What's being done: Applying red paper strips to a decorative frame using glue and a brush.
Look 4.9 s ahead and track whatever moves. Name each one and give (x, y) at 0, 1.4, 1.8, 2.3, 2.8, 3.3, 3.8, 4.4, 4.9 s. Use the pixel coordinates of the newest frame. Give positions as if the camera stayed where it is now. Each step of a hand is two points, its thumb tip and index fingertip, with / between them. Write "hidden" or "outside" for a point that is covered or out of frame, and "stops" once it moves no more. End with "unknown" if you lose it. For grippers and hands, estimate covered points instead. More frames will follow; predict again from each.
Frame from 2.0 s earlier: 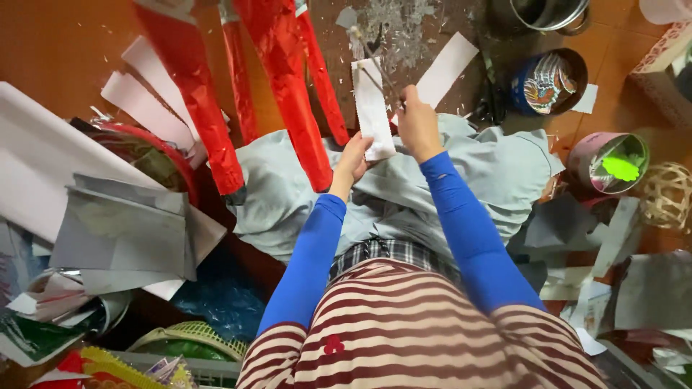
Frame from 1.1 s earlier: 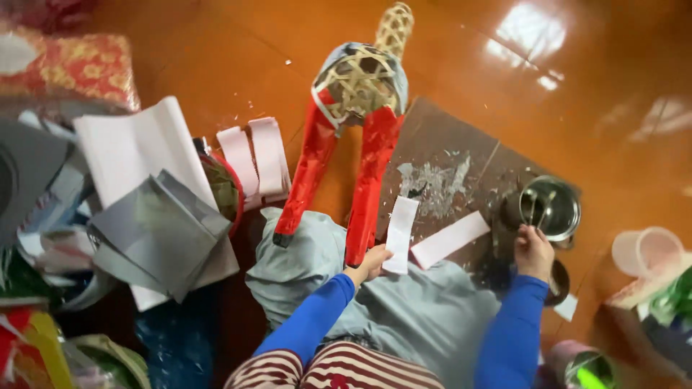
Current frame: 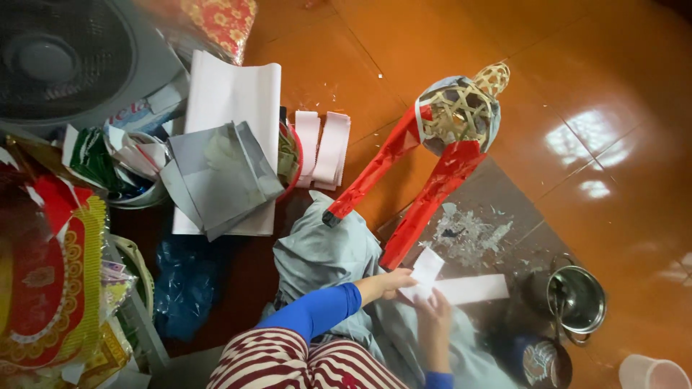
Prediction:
red paper strip with white back: (423, 274) (443, 288) (441, 290) (441, 289) (442, 284) (442, 283) (434, 290) (436, 287) (444, 292)
left hand: (422, 284)/(428, 281) (442, 288)/(443, 286) (437, 284)/(437, 282) (436, 282)/(437, 278) (434, 278)/(435, 274) (435, 281)/(443, 258) (430, 287)/(436, 281) stops
right hand: (417, 304)/(417, 295) (450, 297)/(456, 296) (447, 296)/(454, 299) (456, 295)/(460, 293) (459, 295)/(464, 291) (455, 294)/(461, 290) (445, 297)/(451, 292) (445, 295)/(451, 289) (438, 299)/(461, 284)

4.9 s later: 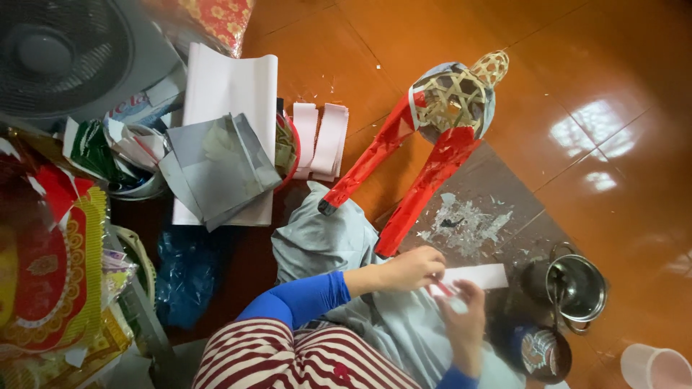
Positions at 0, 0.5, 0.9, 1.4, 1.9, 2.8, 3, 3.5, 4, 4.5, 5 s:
bamboo horse frame with red legs: (438, 128) (438, 128) (438, 128) (438, 128) (438, 128) (431, 155) (433, 158) (426, 141) (441, 150) stops
glue brush: (557, 303) (557, 303) (557, 303) (557, 303) (557, 303) (557, 303) (557, 303) (557, 303) (557, 303) (595, 349) (609, 350)
red paper strip with white back: (444, 290) (437, 262) (418, 223) (433, 152) (425, 160) (419, 159) (422, 162) (420, 142) (434, 146) stops
red paper strip with white back: hidden hidden hidden hidden hidden hidden hidden hidden hidden (444, 303) (441, 275)
left hand: (434, 282)/(436, 277) (407, 247)/(414, 239) (373, 204)/(376, 195) (381, 113)/(381, 119) (386, 120)/(387, 128) (391, 118)/(403, 132) (394, 122)/(405, 138) (365, 106)/(385, 112) (419, 303)/(423, 295) (413, 297)/(408, 289) (411, 279)/(408, 277)
right hand: (438, 297)/(461, 282) (456, 292)/(460, 282) (469, 253)/(471, 248) (489, 183)/(491, 171) (472, 188)/(463, 191) (472, 202)/(474, 188) (470, 196)/(482, 179) (443, 204)/(449, 193) (447, 289)/(444, 296) (546, 348)/(545, 346) (543, 345)/(543, 346)

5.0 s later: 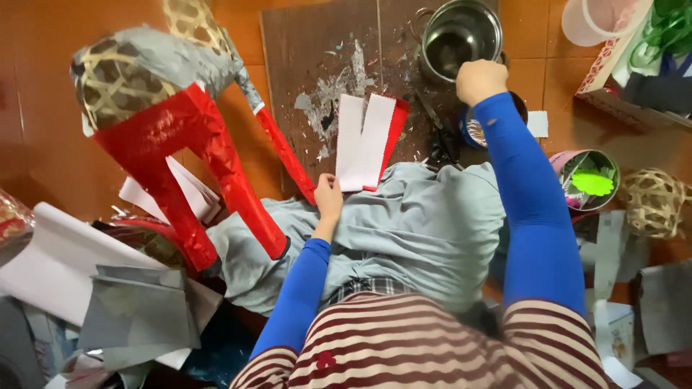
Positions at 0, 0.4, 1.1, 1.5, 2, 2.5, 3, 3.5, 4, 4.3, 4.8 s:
glue brush: (474, 54) (432, 99) (327, 148) (340, 207) (364, 196) (336, 155) (331, 149) (434, 28) (412, 71) stops
red paper strip with white back: (350, 143) (339, 144) (335, 143) (330, 150) (331, 150) (340, 167) (344, 172) (337, 164) (326, 173) (319, 184) (295, 189)
left hand: (338, 177)/(335, 177) (339, 180)/(337, 178) (337, 177)/(340, 175) (330, 173)/(338, 168) (328, 173)/(342, 167) (338, 190)/(352, 186) (341, 190)/(354, 186) (337, 175)/(352, 173) (335, 171)/(346, 162) (321, 168)/(335, 160) (294, 195)/(286, 185)
right hand: (468, 83)/(471, 82) (451, 131)/(440, 124) (358, 172)/(349, 152) (380, 233)/(370, 212) (395, 224)/(387, 206) (361, 183)/(353, 163) (360, 164)/(353, 145) (438, 46)/(450, 33) (360, 215)/(339, 200) (337, 214)/(319, 209) (308, 184)/(308, 180)

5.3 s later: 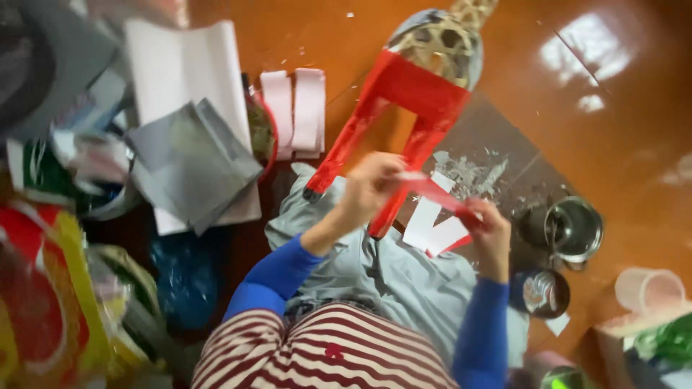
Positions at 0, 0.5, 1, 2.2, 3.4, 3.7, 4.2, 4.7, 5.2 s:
bamboo horse frame with red legs: (419, 86) (419, 86) (419, 86) (430, 88) (440, 87) (443, 87) (432, 96) (439, 101) (400, 101)
red paper strip with white back: (419, 86) (419, 86) (419, 86) (420, 110) (432, 105) (436, 106) (427, 109) (433, 99) hidden
red paper strip with white back: (432, 192) (458, 75) (454, 84) (437, 76) (450, 72) (455, 75) (446, 82) hidden hidden
left hand: (401, 177)/(401, 169) (390, 41)/outside (391, 58)/(408, 30) (381, 62)/(396, 53) (408, 61)/(402, 47) (411, 63)/(408, 50) (385, 74)/(397, 81) (357, 172)/(361, 136) (389, 126)/(393, 105)
right hand: (460, 215)/(465, 209) (526, 109)/(509, 115) (508, 110)/(521, 102) (480, 117)/(457, 103) (478, 102)/(500, 83) (480, 110)/(504, 86) (502, 127)/(485, 111) (405, 203)/(416, 170) (383, 179)/(398, 161)

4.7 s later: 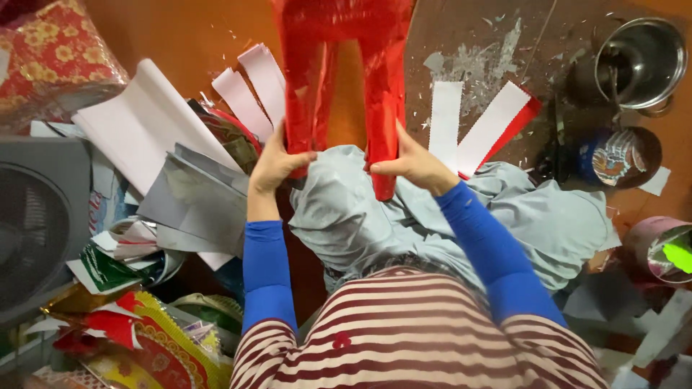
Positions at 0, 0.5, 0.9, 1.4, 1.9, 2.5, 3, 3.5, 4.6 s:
bamboo horse frame with red legs: (344, 27) (329, 31) (321, 38) (300, 66) (244, 22) stops
glue brush: (614, 92) (614, 92) (614, 92) (614, 92) (614, 92) (647, 81) (685, 92) (460, 153) (415, 187)
red paper strip with white back: (444, 124) (444, 124) (444, 124) (444, 124) (470, 129) (436, 128) (442, 129) (420, 129) (417, 125)
left hand: (315, 157)/(299, 114) (323, 79)/(313, 51) (321, 76)/(316, 60) (307, 117)/(306, 114) (410, 165)/(414, 164) (403, 149)/(412, 145) (410, 155)/(415, 145) (408, 154)/(412, 146) (401, 152)/(411, 153)
right hand: (373, 170)/(372, 118) (359, 129)/(363, 101) (363, 134)/(358, 112) (409, 152)/(414, 139) (437, 170)/(438, 168) (619, 98)/(621, 99) (630, 110)/(631, 108) (471, 177)/(472, 159) (427, 225)/(426, 207)

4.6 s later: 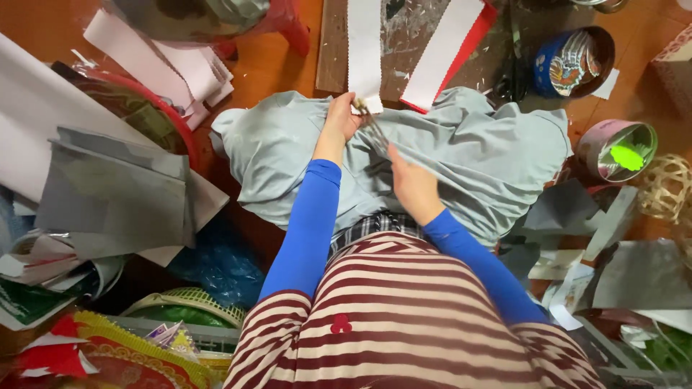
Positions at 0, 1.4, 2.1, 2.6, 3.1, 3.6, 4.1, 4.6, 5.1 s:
bamboo horse frame with red legs: (200, 16) (200, 16) (200, 16) (200, 16) (200, 16) (200, 16) (200, 16) outside outside
glue brush: (373, 124) outside outside stops
red paper strip with white back: (364, 52) (352, 68) (324, 105) (282, 130) (153, 97) (158, 21) (168, 10) (194, 12) outside
left hand: (353, 91)/(363, 90) (350, 85)/(360, 80) (345, 81)/(356, 73) (304, 95)/(308, 83) (158, 88)/(147, 74) outside outside outside outside
right hand: (393, 166)/(389, 146) outside (369, 119)/(356, 112) (322, 104)/(327, 38) (294, 34)/(289, 21) outside outside outside outside

